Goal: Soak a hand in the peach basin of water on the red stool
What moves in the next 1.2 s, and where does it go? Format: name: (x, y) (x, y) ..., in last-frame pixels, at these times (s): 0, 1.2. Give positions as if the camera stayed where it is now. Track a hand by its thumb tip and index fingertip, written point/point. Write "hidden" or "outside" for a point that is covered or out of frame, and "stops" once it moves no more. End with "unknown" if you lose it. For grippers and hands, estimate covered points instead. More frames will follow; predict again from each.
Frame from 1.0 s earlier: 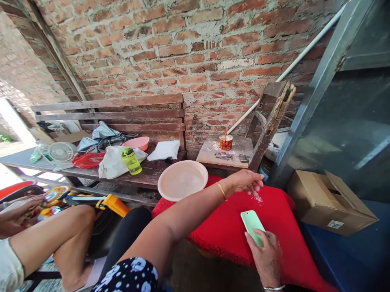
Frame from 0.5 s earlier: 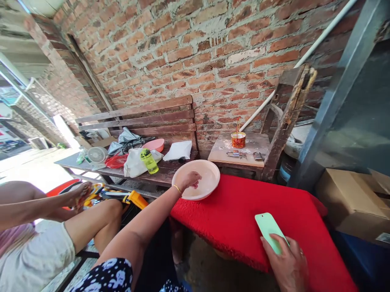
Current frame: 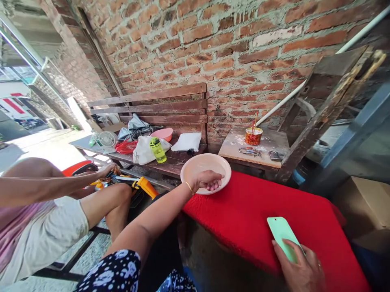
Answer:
right hand: (276, 246)/(280, 240) (282, 251)/(273, 243)

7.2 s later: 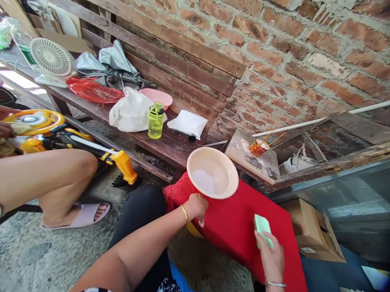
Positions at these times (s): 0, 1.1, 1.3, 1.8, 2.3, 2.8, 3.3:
mint green scrub brush: (263, 230) (278, 237) (256, 218) (284, 236) (245, 203) (254, 206) (286, 231)
right hand: (258, 231)/(262, 234) (271, 230)/(275, 236) (252, 220)/(256, 221) (278, 230)/(280, 236) (241, 207)/(244, 205) (250, 209)/(252, 209) (280, 227)/(282, 233)

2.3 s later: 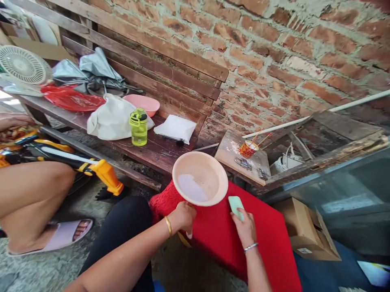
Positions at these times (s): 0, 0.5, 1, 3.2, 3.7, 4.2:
mint green scrub brush: (236, 208) (246, 210) (280, 234) (288, 226) (231, 204) (295, 255)
right hand: (233, 212)/(237, 209) (241, 214)/(245, 213) (273, 231)/(276, 236) (280, 222)/(282, 226) (230, 209)/(232, 206) (290, 252)/(291, 257)

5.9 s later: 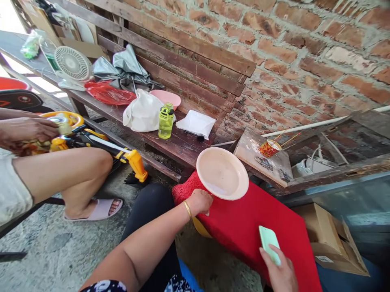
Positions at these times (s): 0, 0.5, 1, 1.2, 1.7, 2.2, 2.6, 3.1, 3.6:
mint green scrub brush: (270, 244) (259, 231) (247, 221) (259, 227) (264, 227) (271, 231) (237, 236) (229, 240) (246, 261)
right hand: (262, 244)/(268, 243) (251, 233)/(257, 232) (243, 226)/(246, 223) (251, 228)/(256, 228) (258, 225)/(262, 228) (264, 227)/(269, 233) (233, 246)/(235, 239) (228, 250)/(230, 243) (242, 272)/(249, 264)

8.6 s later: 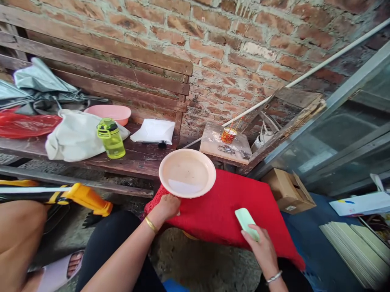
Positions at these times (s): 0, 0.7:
mint green scrub brush: (247, 224) (265, 221)
right hand: (245, 230)/(247, 227) (262, 223)/(266, 222)

